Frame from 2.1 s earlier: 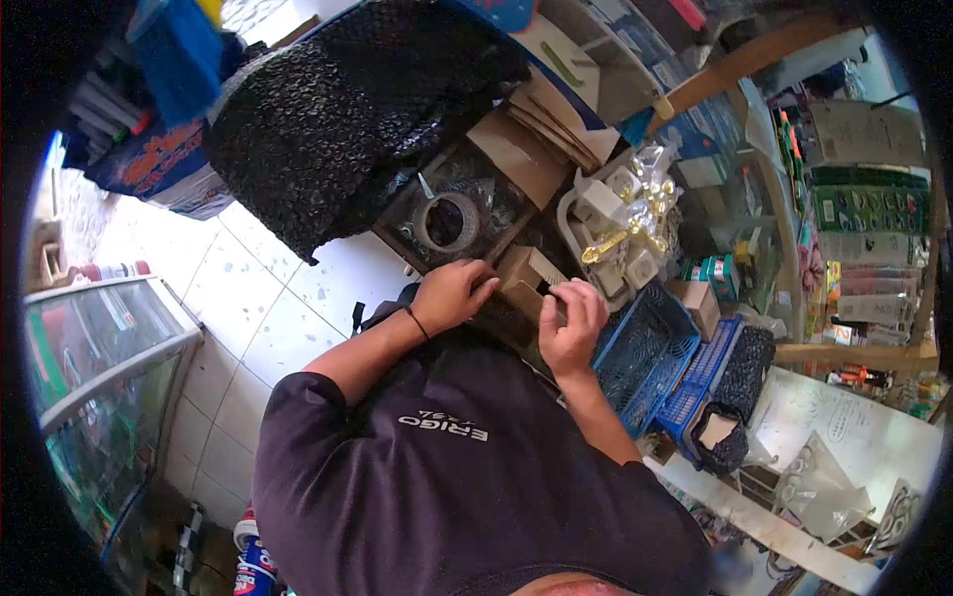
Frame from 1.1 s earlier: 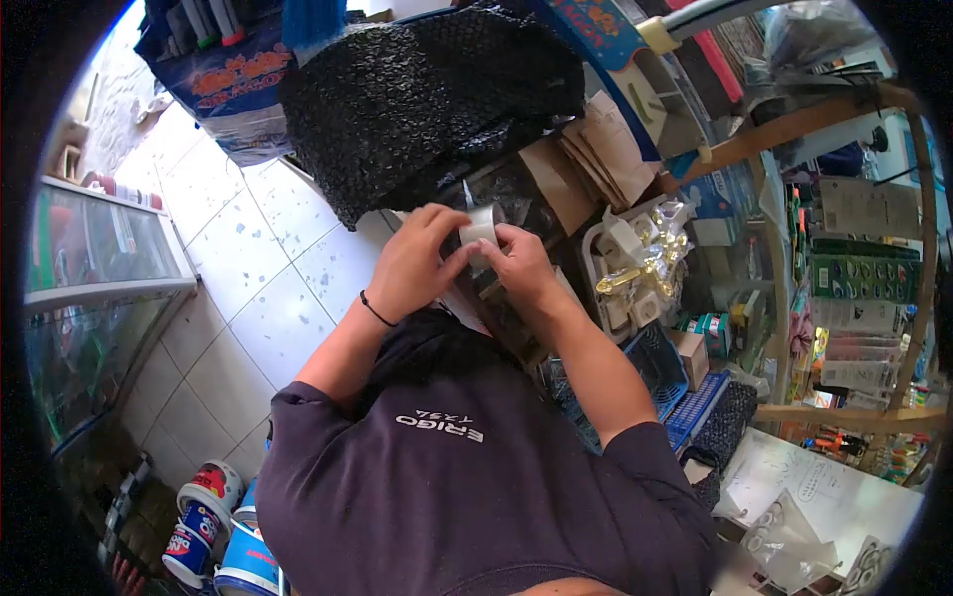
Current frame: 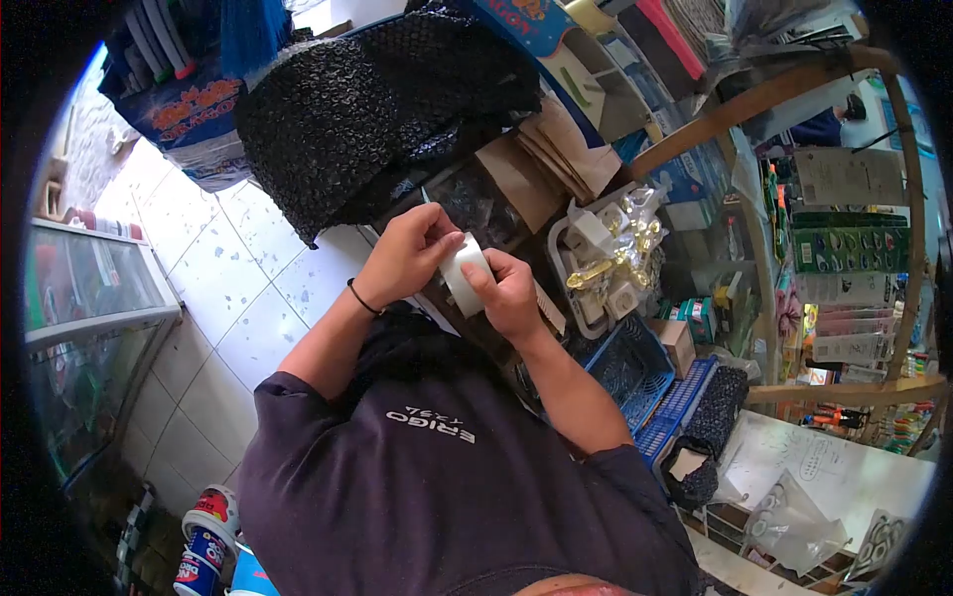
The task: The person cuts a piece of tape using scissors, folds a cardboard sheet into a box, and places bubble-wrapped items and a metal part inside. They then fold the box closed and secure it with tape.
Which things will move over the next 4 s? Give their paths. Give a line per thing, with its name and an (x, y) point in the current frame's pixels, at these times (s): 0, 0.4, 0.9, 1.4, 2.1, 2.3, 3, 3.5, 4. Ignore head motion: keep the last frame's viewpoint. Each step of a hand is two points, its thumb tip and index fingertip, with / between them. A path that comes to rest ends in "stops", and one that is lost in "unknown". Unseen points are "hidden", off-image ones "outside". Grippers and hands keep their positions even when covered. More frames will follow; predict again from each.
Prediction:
roll of clear tape: (466, 274) (450, 274) (432, 294) (425, 310) (413, 342) (417, 332) (426, 329) (440, 358) (484, 355)
black-handled scissors: (426, 197) (426, 197) (426, 197) (426, 197) (426, 197) (426, 197) (441, 212) (482, 234) (562, 279)
left hand: (458, 240)/(448, 239) (442, 235)/(431, 237) (421, 242)/(412, 243) (413, 245)/(408, 250) (399, 273)/(398, 276) (408, 262)/(406, 266) (425, 256)/(421, 259) (449, 290)/(444, 289) (500, 286)/(496, 288)
right hand: (465, 268)/(460, 272) (439, 272)/(432, 283) (424, 303)/(419, 311) (414, 345)/(417, 344) (422, 233)/(429, 213) (428, 234)/(430, 213) (442, 240)/(445, 225) (436, 240)/(447, 239) (537, 301)/(534, 273)

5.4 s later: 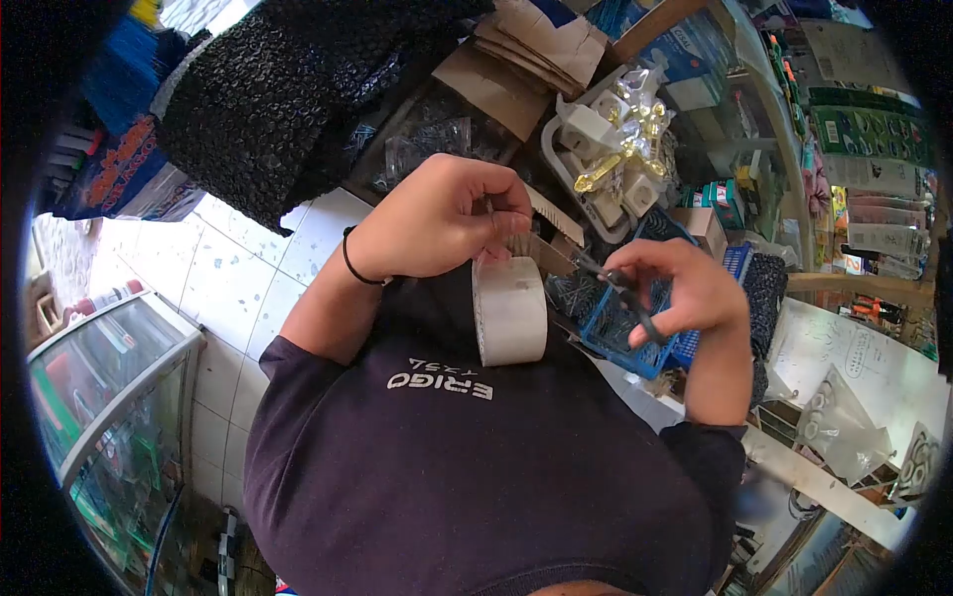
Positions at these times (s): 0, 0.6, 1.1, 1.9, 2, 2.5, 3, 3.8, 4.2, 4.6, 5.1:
roll of clear tape: (509, 310) (538, 307) (542, 301) (545, 302) (544, 304) (542, 300) (542, 300) (534, 297) (533, 297) (524, 303) (476, 312)
black-handled scissors: (608, 279) (621, 267) (615, 258) (621, 261) (625, 266) (640, 271) (604, 259) (594, 247) (622, 276) (618, 232) (462, 163)
piece of clear tape: hidden hidden hidden hidden hidden hidden hidden hidden (558, 206) (530, 215) hidden
left hand: (523, 223)/(521, 224) (562, 228)/(562, 224) (563, 224)/(560, 221) (568, 230)/(560, 227) (569, 231)/(561, 228) (568, 229)/(561, 223) (570, 234)/(562, 219) (565, 224)/(555, 219) (564, 180)/(558, 216) (529, 196)/(544, 226) (446, 262)/(485, 241)
right hand: (635, 349)/(610, 274) (652, 322)/(614, 261) (643, 306)/(608, 255) (652, 304)/(615, 261) (660, 319)/(619, 269) (672, 322)/(640, 271) (634, 307)/(597, 259) (622, 286)/(590, 248) (654, 307)/(618, 270) (635, 266)/(604, 237) (477, 171)/(472, 154)

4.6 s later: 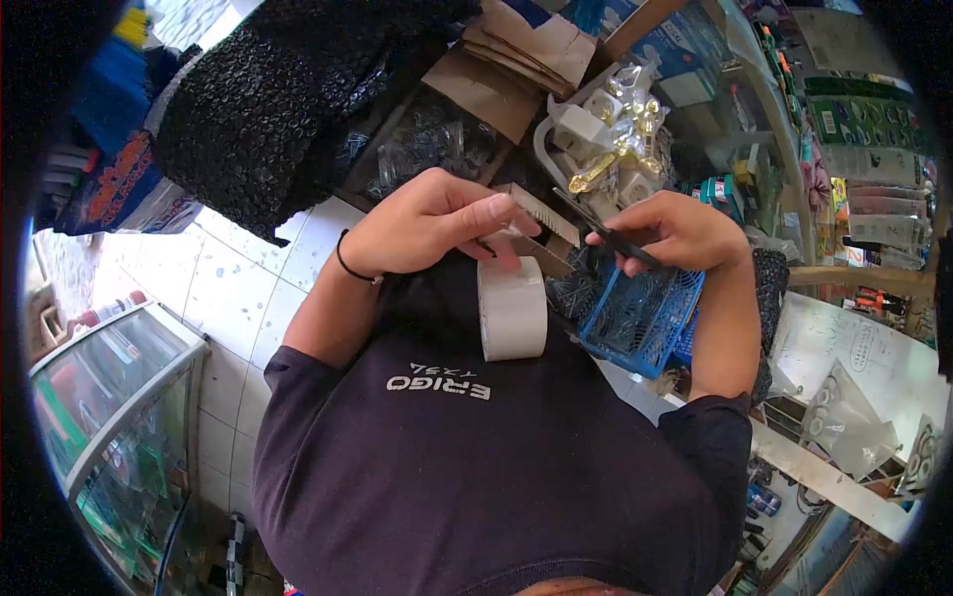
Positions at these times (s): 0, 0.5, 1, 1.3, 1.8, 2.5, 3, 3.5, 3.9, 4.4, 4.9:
roll of clear tape: (512, 308) (463, 319) (457, 296) (481, 283) (423, 171) stops
black-handled scissors: (608, 234) (452, 169) (400, 174) (400, 174) hidden hidden hidden hidden hidden hidden hidden
piece of clear tape: (515, 221) hidden hidden hidden hidden (559, 328) (540, 331) (523, 334) (511, 336) (463, 305) (519, 284)
left hand: (512, 201)/(532, 231) (431, 271)/(472, 248) (416, 256)/(464, 221) (435, 239)/(472, 213) (362, 194)/(345, 161) (553, 346)/(579, 281) (555, 355)/(573, 330) (526, 374)/(536, 356) (504, 344)/(506, 313) (451, 307)/(449, 298) (511, 287)/(510, 279)
right hand: (628, 268)/(596, 239) (469, 176)/(463, 159) (435, 163)/(445, 172) (522, 294)/(512, 282) (419, 208)/(424, 193) (575, 324)/(540, 328) (677, 379)/(675, 371) (516, 380)/(510, 374) (522, 376)/(525, 334) (470, 334)/(474, 300) (534, 290)/(527, 268)

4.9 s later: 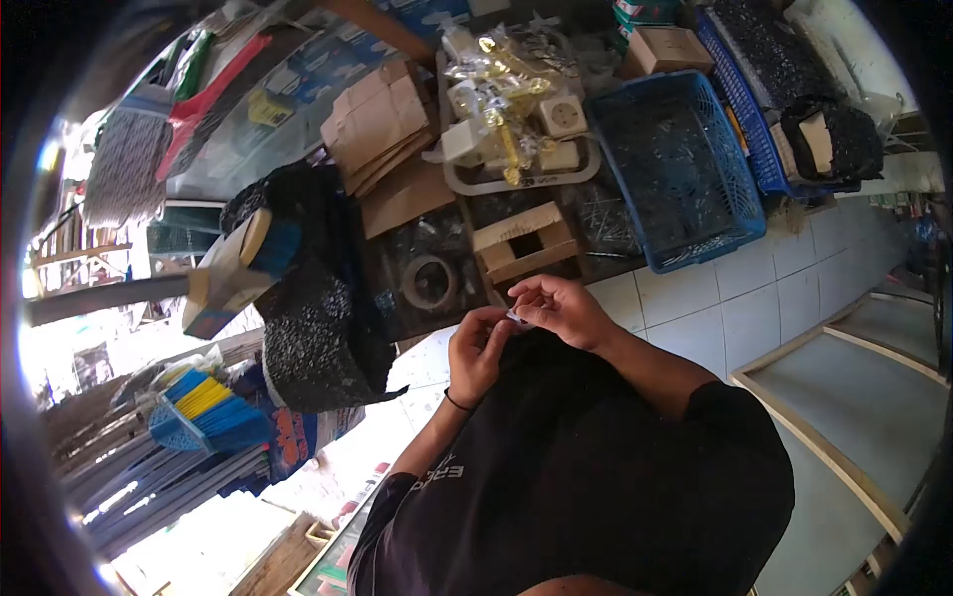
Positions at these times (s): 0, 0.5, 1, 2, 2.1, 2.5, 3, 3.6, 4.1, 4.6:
box wrapped in black bubble wrap: (826, 143) (826, 143) (826, 143) (884, 176) (855, 202) (857, 160) (863, 159) (845, 149) (842, 148) (823, 141)
piece of clear tape: (512, 314) (541, 258) hidden hidden hidden hidden hidden hidden hidden hidden
left hand: (508, 323)/(506, 315) (531, 286)/(518, 253) (532, 281)/(517, 242) (532, 268)/(521, 229) stops
right hand: (521, 313)/(512, 296) (565, 271)/(560, 260) (730, 196)/(732, 177) (870, 216)/(901, 184) (840, 238)/(871, 202) (820, 190)/(858, 170) (886, 187)/(899, 139) (859, 174)/(849, 114) (867, 163)/(843, 102) (849, 151)/(829, 87)

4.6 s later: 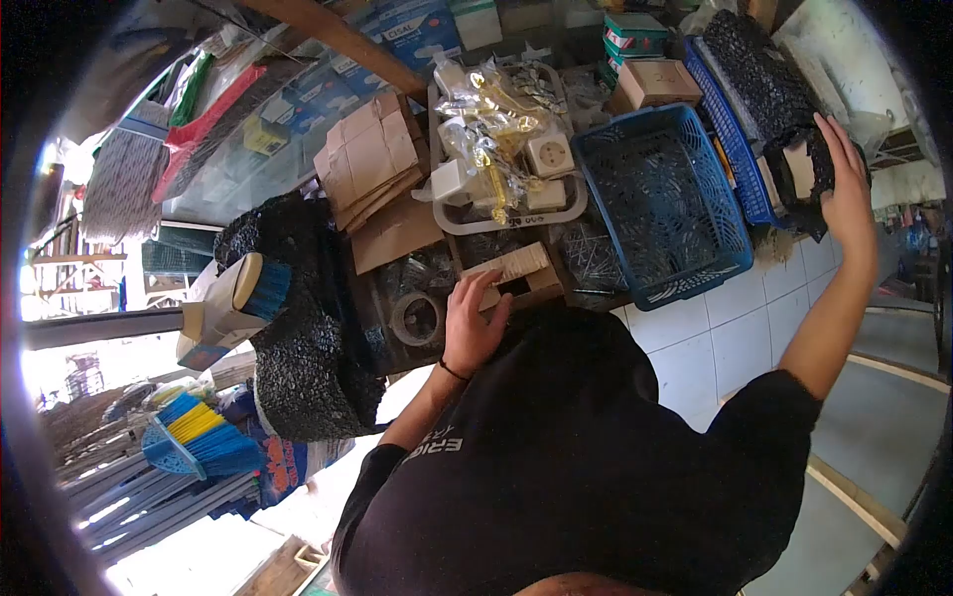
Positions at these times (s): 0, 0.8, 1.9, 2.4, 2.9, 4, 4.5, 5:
piece of clear tape: hidden (504, 284) (532, 280) (562, 238) (573, 249) (554, 263) (547, 267) (546, 267)
left hand: (505, 298)/(496, 272) (511, 316)/(510, 287) (528, 321)/(535, 290) (510, 309)/(506, 271) (508, 296)/(505, 260) (525, 296)/(519, 266) stops
right hand: (836, 180)/(817, 116) (511, 286)/(513, 267) (531, 275)/(528, 269) (572, 229)/(566, 231) (571, 260)/(579, 243) (559, 257)/(561, 258) (553, 264)/(559, 263) (553, 264)/(558, 264)

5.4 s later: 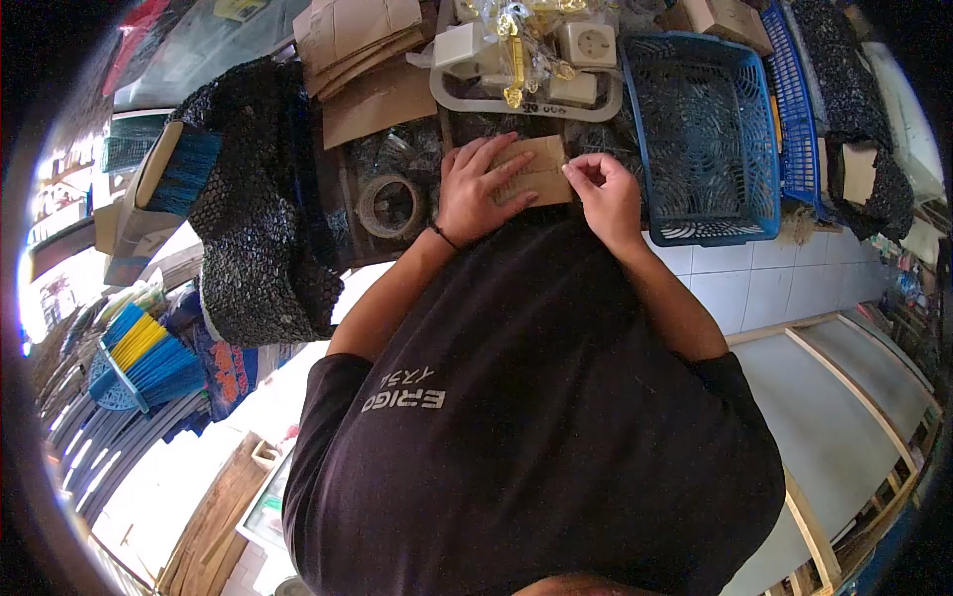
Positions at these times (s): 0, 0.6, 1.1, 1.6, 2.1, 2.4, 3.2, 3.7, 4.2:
small cardboard box: (523, 173) (527, 170) (531, 171) (534, 171) (534, 173) (534, 172) (543, 172) (541, 171) (535, 177)
left hand: (528, 194)/(530, 155) (528, 194)/(531, 154) (528, 193)/(534, 153) (526, 195)/(532, 156) (527, 191)/(531, 154) (527, 192)/(531, 155) (525, 192)/(531, 154) (525, 191)/(532, 154) (520, 211)/(532, 152)
right hand: (568, 167)/(573, 168) (566, 156)/(586, 149) (564, 189)/(577, 183) (565, 162)/(567, 169) (564, 157)/(564, 165) (565, 167)/(565, 169) (567, 160)/(572, 172) (564, 173)/(568, 181) (574, 232)/(576, 239)

